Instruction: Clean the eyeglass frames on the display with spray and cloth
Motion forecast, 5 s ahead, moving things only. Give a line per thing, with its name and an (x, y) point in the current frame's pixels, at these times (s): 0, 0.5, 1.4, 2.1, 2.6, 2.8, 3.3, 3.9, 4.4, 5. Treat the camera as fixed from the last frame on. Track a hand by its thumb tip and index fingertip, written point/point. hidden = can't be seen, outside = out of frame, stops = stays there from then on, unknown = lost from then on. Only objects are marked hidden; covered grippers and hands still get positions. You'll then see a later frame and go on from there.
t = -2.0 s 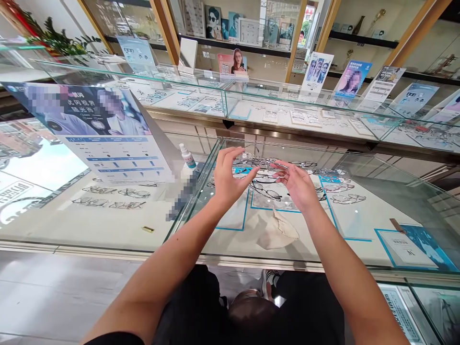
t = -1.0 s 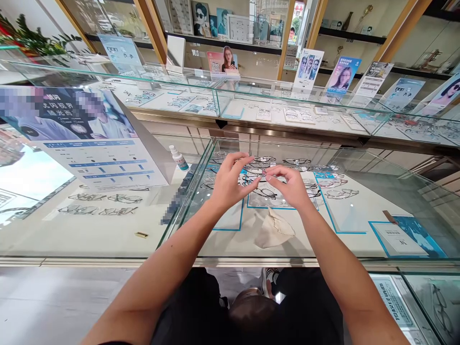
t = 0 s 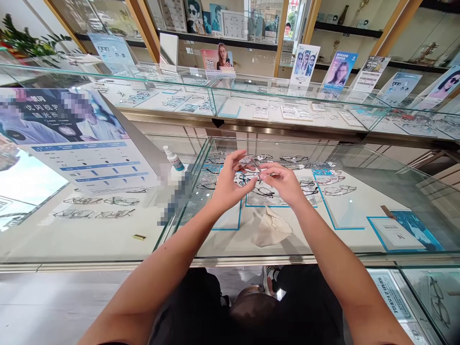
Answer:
thin metal-framed eyeglasses: (252, 166) (252, 163) (255, 162) (305, 162) (313, 164) (314, 164) (310, 161) (284, 154) (254, 164) (262, 172)
left hand: (257, 179)/(247, 152) (249, 169)/(242, 162) (251, 169)/(248, 175) (289, 167)/(287, 169) (296, 171)/(295, 172) (295, 173)/(294, 173) (294, 165)/(293, 164) (282, 154)/(277, 157) (254, 170)/(251, 173) (258, 175)/(256, 177)
right hand: (259, 176)/(259, 177) (262, 172)/(263, 173) (271, 166)/(271, 168) (346, 152)/(347, 148) (350, 152)/(350, 148) (351, 154)/(354, 152) (357, 148)/(353, 142) (322, 151)/(331, 145) (266, 178)/(268, 167) (262, 179)/(266, 169)

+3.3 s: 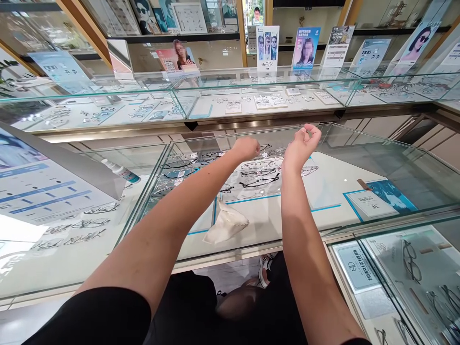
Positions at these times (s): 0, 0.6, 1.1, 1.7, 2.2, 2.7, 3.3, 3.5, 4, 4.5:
thin metal-framed eyeglasses: (267, 149) (232, 147) (197, 164) (203, 171) (201, 170) (204, 168) (201, 163) (200, 164) (199, 175) (199, 159)
left hand: (256, 156)/(257, 155) (228, 148)/(226, 152) (192, 170)/(196, 173) (195, 175)/(200, 177) (199, 176)/(204, 180) (195, 172)/(201, 175) (186, 169)/(193, 174) (189, 168)/(195, 174) (192, 170)/(197, 176) (178, 163)/(185, 166)
right hand: (303, 128)/(301, 122) (271, 137)/(279, 129) (214, 176)/(215, 164) (203, 178)/(210, 166) (196, 180)/(209, 167) (214, 174)/(217, 163) (226, 160)/(225, 155) (222, 161)/(219, 162) (204, 179)/(200, 175) (210, 174)/(211, 171)

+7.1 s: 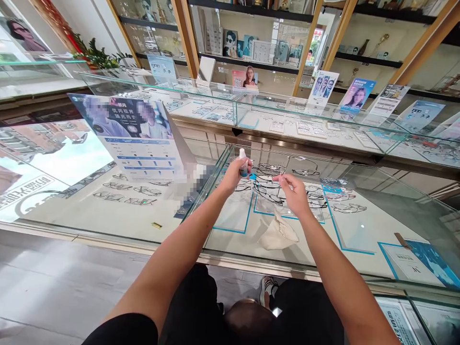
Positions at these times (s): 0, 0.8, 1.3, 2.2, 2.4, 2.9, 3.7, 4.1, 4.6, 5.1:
thin metal-framed eyeglasses: (272, 182) (272, 184) (283, 175) (295, 175) (296, 175) (296, 171) (303, 169) (303, 168) (295, 175) (299, 174)
small spray bottle: (243, 163) (256, 181) (264, 189) (199, 160) (199, 160) (203, 161) stops
beige cleaning cloth: (278, 234) (278, 234) (278, 234) (278, 234) (278, 234) (278, 234) (279, 236) (278, 229) (270, 203) (272, 187)
left hand: (248, 155)/(250, 164) (263, 170)/(262, 188) (272, 180)/(265, 198) (205, 156)/(204, 159) (205, 157)/(203, 158) (203, 154)/(189, 143) (280, 230)/(292, 227) (287, 215)/(278, 220) (277, 189)/(275, 192) (266, 170)/(275, 180)
right hand: (279, 177)/(273, 182) (268, 186)/(263, 194) (282, 176)/(274, 180) (293, 172)/(287, 175) (293, 172)/(287, 175) (297, 170)/(290, 173) (300, 167)/(294, 170) (300, 167)/(294, 170) (303, 178)/(296, 185) (303, 173)/(295, 178)

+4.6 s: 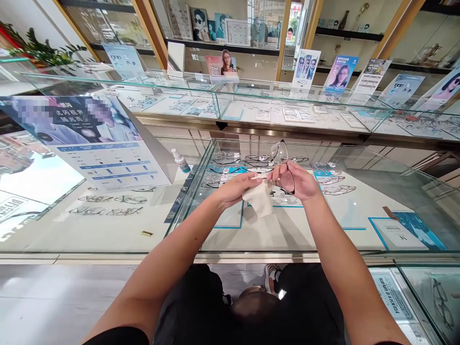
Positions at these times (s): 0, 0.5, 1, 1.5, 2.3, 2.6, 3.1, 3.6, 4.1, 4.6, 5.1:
thin metal-framed eyeglasses: (280, 165) (284, 163) (287, 159) (265, 169) (260, 180) (259, 180) (260, 178) (257, 182) (257, 181) (258, 178) (259, 176)
beige cleaning cloth: (259, 196) (260, 180) (263, 171) (249, 166) (252, 170) (253, 171) (252, 168) (246, 174) (250, 173) (252, 171) (254, 169)
left hand: (264, 181)/(263, 184) (251, 163)/(262, 172) (258, 171)/(260, 169) (251, 165)/(249, 170) (258, 168)/(257, 175) (257, 170)/(256, 175) (254, 170)/(256, 171) (250, 162)/(251, 177) (259, 170)/(256, 175) (259, 173)/(256, 172) (255, 169)/(256, 173)
right hand: (289, 166)/(283, 174) (288, 161)/(281, 168) (292, 157)/(285, 162) (268, 174)/(265, 183) (260, 179)/(257, 190) (257, 182)/(253, 192) (261, 178)/(256, 186) (256, 181)/(252, 191) (256, 180)/(252, 189) stops

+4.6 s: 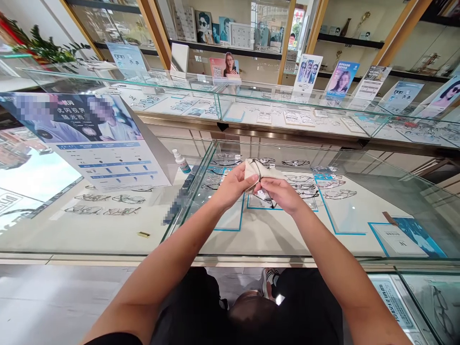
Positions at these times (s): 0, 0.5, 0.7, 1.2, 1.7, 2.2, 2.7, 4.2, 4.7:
thin metal-framed eyeglasses: (260, 181) (261, 179) (262, 181) (263, 181) (259, 181) (255, 184) (272, 173) (264, 181) (263, 181)
beige cleaning cloth: (254, 174) (256, 172) (257, 173) (257, 173) (253, 174) (248, 177) (262, 186) (262, 192) (258, 194)
left hand: (261, 176)/(257, 175) (258, 172)/(258, 176) (262, 175)/(258, 177) (258, 172)/(257, 175) (253, 167)/(255, 181) (252, 164)/(254, 181) (266, 179)/(263, 193) (262, 174)/(260, 190) (265, 176)/(262, 187)
right hand: (259, 182)/(255, 191) (261, 182)/(257, 193) (260, 182)/(256, 194) (264, 181)/(258, 192) (259, 183)/(255, 194) (256, 185)/(252, 195) (275, 169)/(268, 176) (266, 176)/(268, 179) (264, 175)/(267, 179)

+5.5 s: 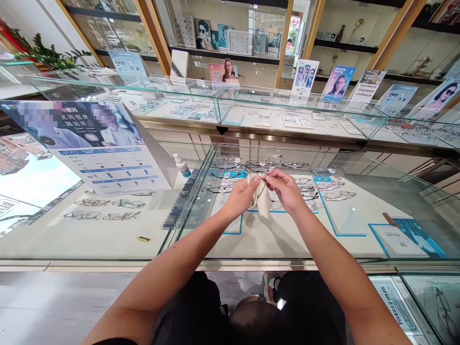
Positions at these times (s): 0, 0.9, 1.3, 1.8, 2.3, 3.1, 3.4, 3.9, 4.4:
thin metal-framed eyeglasses: (262, 184) (268, 178) (281, 172) (294, 162) (277, 175) (265, 184) (264, 172) (278, 103) (271, 99)
beige cleaning cloth: (260, 196) (264, 192) (261, 186) (266, 210) (271, 234) stops
left hand: (263, 177)/(261, 192) (270, 191)/(262, 193) (260, 175)/(266, 186) (277, 222)/(273, 215) (266, 189)/(256, 168) (269, 196)/(259, 171) (259, 179)/(244, 160) (268, 120)/(228, 93) (256, 115)/(231, 79)
right hand: (266, 178)/(269, 181) (269, 176)/(270, 179) (283, 168)/(282, 171) (299, 161)/(297, 166) (290, 176)/(287, 184) (287, 181)/(275, 193) (300, 174)/(284, 162) (307, 125)/(324, 86) (303, 120)/(310, 92)

